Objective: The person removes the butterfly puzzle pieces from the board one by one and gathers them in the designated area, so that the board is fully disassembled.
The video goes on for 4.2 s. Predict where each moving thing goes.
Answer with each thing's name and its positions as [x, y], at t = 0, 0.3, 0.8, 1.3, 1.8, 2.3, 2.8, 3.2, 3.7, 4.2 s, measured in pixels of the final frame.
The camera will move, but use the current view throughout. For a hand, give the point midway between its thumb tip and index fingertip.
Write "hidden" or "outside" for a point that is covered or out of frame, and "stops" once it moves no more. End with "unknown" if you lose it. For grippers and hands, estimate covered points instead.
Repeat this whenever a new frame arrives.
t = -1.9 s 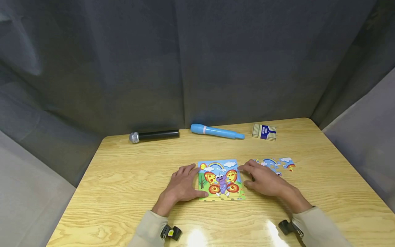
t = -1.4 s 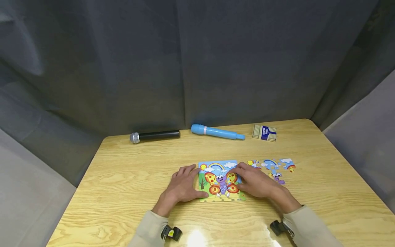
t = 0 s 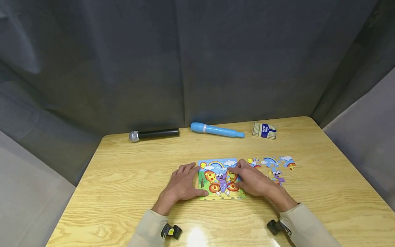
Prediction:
puzzle piece with yellow spotted upper wing: [233, 176] [233, 177] [232, 176] [237, 175] [253, 175] [274, 172] [290, 172] [295, 174] [295, 176] hidden
right hand: [236, 175] [236, 174] [237, 174] [244, 172] [260, 169] [280, 166] [293, 165] [299, 167] [300, 169] [278, 172]

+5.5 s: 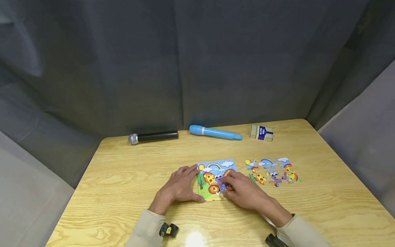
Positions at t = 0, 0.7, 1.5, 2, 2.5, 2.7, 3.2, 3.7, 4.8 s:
green corner puzzle piece with red wing edge: [207, 193] [207, 193] [207, 191] [210, 190] [230, 189] [237, 191] [251, 193] [261, 195] hidden
right hand: [226, 185] [217, 189] [216, 189] [217, 185] [236, 184] [243, 186] [256, 187] [266, 189] [249, 187]

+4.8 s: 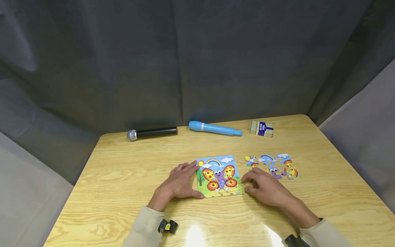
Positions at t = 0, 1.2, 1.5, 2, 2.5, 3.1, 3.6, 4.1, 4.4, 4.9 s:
puzzle piece with purple butterfly body and feet: [220, 188] [220, 188] [220, 188] [219, 187] [221, 184] [241, 183] [258, 182] [275, 185] [280, 188] [281, 189]
right hand: [248, 183] [228, 185] [228, 185] [228, 185] [232, 179] [250, 180] [266, 177] [280, 179] [285, 180] [286, 181]

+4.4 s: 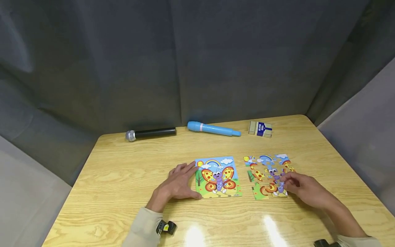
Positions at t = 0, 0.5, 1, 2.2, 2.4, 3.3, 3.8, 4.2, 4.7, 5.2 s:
corner puzzle piece with red lower wing: [232, 187] [232, 187] [232, 187] [232, 187] [232, 187] [230, 187] [232, 184] [245, 185] [259, 185] [274, 186]
right hand: [283, 181] [284, 182] [277, 178] [238, 185] [236, 185] [235, 181] [237, 176] [249, 177] [263, 176] [277, 176]

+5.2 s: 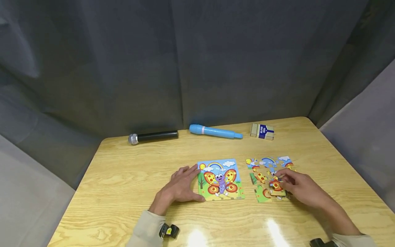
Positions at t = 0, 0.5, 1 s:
corner puzzle piece with red lower wing: [277, 187] [293, 189] [300, 191]
right hand: [280, 178] [292, 178] [300, 180]

